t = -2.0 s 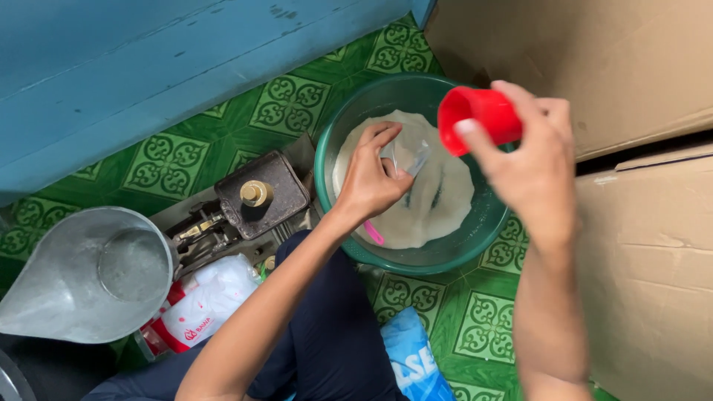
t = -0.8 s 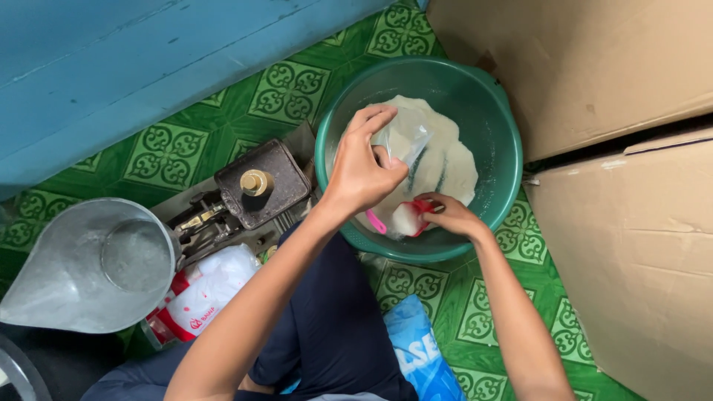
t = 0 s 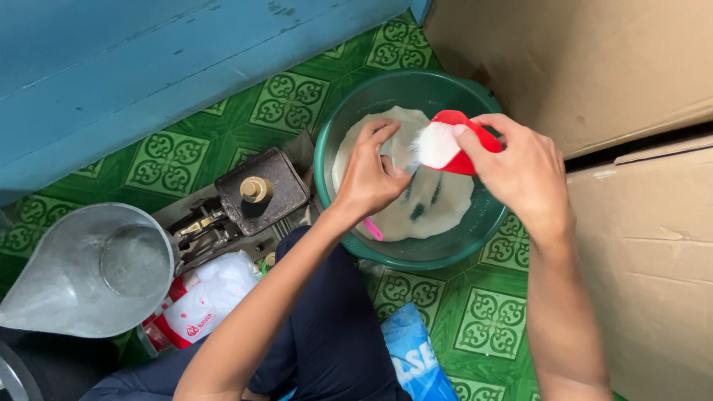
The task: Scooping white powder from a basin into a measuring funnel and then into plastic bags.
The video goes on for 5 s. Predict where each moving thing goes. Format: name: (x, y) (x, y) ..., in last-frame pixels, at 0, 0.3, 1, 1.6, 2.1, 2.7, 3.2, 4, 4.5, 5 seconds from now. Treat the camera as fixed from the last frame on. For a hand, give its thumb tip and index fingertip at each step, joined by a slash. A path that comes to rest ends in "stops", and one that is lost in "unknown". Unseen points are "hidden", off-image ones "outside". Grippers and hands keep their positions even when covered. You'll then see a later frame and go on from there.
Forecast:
red plastic cup: (459, 144) (446, 137) (448, 129) (428, 214) (418, 215) stops
clear plastic bag of powder: (403, 153) (401, 153) (403, 155) (402, 159) (403, 162) (403, 155) (284, 193) outside (40, 299) (90, 265)
left hand: (397, 174)/(398, 127) (400, 175)/(403, 130) (395, 170)/(398, 132) (392, 175)/(397, 130) (393, 176)/(403, 136) (368, 158)/(389, 130) (218, 195)/(250, 129) outside outside (60, 293)/(56, 249)
right hand: (460, 131)/(471, 129) (420, 136)/(464, 115) (423, 126)/(469, 107) (422, 212)/(440, 200) (423, 152)/(431, 173) (438, 139)/(444, 166) (339, 156)/(360, 194) outside/(29, 291) (62, 260)/(109, 261) (118, 242)/(152, 246)

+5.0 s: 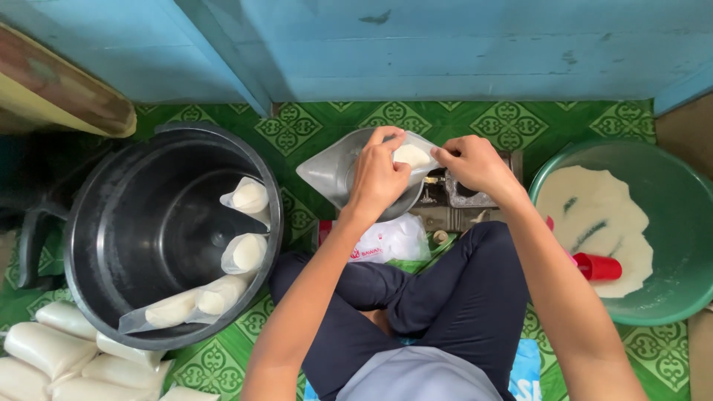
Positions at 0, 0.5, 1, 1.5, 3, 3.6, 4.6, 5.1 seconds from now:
clear plastic bag of powder: (412, 158) (428, 159) (427, 163) (428, 164) (426, 170) (407, 171) (357, 177) (361, 164)
left hand: (397, 165)/(405, 137) (417, 169)/(420, 142) (416, 172)/(418, 143) (421, 173)/(426, 146) (401, 165)/(397, 119) (365, 184)/(366, 152) (356, 149)/(367, 129) (340, 136)/(346, 133)
right hand: (441, 154)/(444, 169) (454, 158)/(458, 175) (454, 160)/(462, 178) (450, 157)/(472, 183) (455, 142)/(458, 133) (446, 164)/(454, 152) (373, 148)/(371, 148) (362, 125)/(358, 121)

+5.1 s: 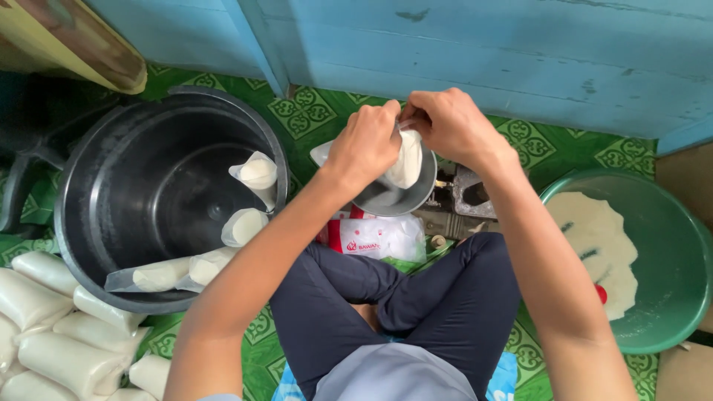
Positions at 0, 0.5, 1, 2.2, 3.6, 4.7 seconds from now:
clear plastic bag of powder: (404, 159) (420, 160) (422, 162) (438, 175) (440, 179) (423, 181)
left hand: (390, 128)/(395, 126) (403, 139)/(403, 141) (403, 154)/(403, 157) (427, 184)/(423, 175) (445, 174)/(453, 154) (425, 285)/(434, 274)
right hand: (415, 121)/(412, 117) (441, 147)/(447, 145) (454, 139)/(444, 139) (476, 159)/(467, 147) (467, 167)/(477, 169) (576, 268)/(578, 268)

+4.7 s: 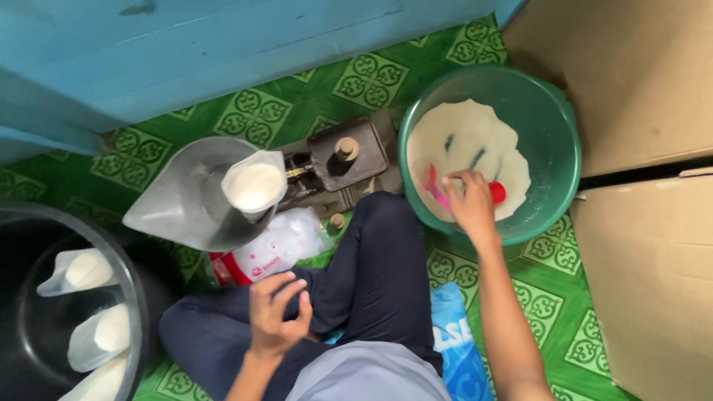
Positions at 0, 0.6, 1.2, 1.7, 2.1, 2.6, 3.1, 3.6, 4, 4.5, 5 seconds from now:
pink plastic spoon: (437, 190) (455, 179) (436, 156) (458, 167) (452, 176) (461, 175) (465, 178) (479, 172) (424, 184) (300, 182) (255, 174)
left hand: (302, 294)/(300, 281) (383, 258)/(377, 261) (384, 261)/(380, 259) (384, 261)/(380, 260) (385, 260)/(380, 260) (385, 260)/(379, 260) (385, 260)/(379, 261) (349, 289)/(339, 276) (337, 302)/(317, 289) (330, 300)/(314, 289) (328, 299)/(312, 287)
right hand: (446, 184)/(451, 180) (463, 209)/(464, 207) (431, 175)/(428, 175) (461, 198)/(452, 186) (468, 198)/(458, 196) (469, 197)/(462, 197) (474, 201)/(466, 201) (498, 193)/(499, 187) (466, 203)/(455, 178) (338, 187)/(335, 163) (279, 180)/(287, 160)

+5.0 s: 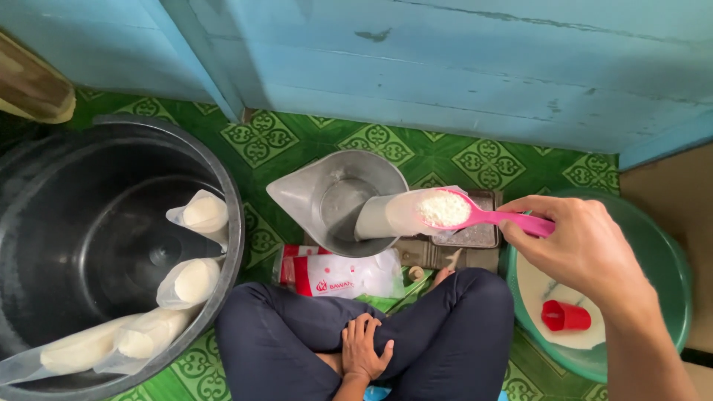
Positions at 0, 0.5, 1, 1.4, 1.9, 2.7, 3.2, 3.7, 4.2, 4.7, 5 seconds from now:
pink plastic spoon: (486, 216) (465, 214) (460, 214) (460, 212) (468, 213) (465, 212) (462, 212) (462, 211) (478, 211) stops
right hand: (516, 232)/(515, 217) (496, 230)/(489, 213) (491, 230)/(488, 214) (491, 230)/(489, 212) (498, 230)/(498, 213) (495, 228)/(496, 209) (488, 227)/(495, 206) (490, 226)/(495, 206) (505, 228)/(511, 206) (510, 232)/(519, 208) (510, 231)/(518, 206)

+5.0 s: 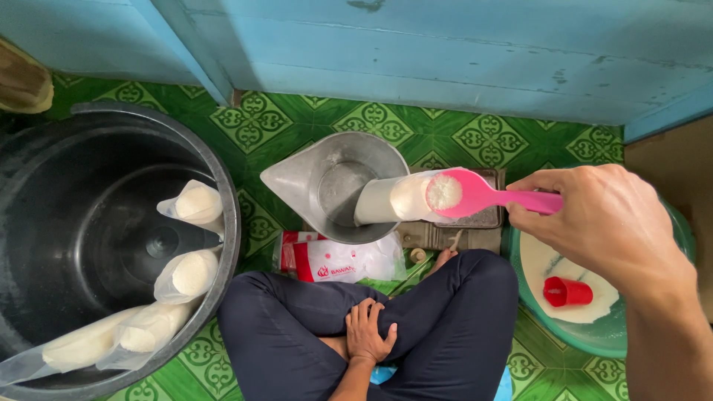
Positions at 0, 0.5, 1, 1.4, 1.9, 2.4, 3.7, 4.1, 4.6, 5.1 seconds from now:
pink plastic spoon: (496, 197) (475, 200) (476, 200) (475, 199) (484, 196) (480, 197) (578, 278) (549, 265) (568, 250) (588, 266)
right hand: (525, 218)/(532, 191) (509, 215)/(514, 190) (511, 218)/(514, 193) (508, 217)/(512, 192) (509, 216)/(515, 191) (503, 220)/(504, 198) (585, 307)/(584, 291) (552, 286)/(553, 279) (568, 271)/(565, 264) (589, 291)/(588, 280)

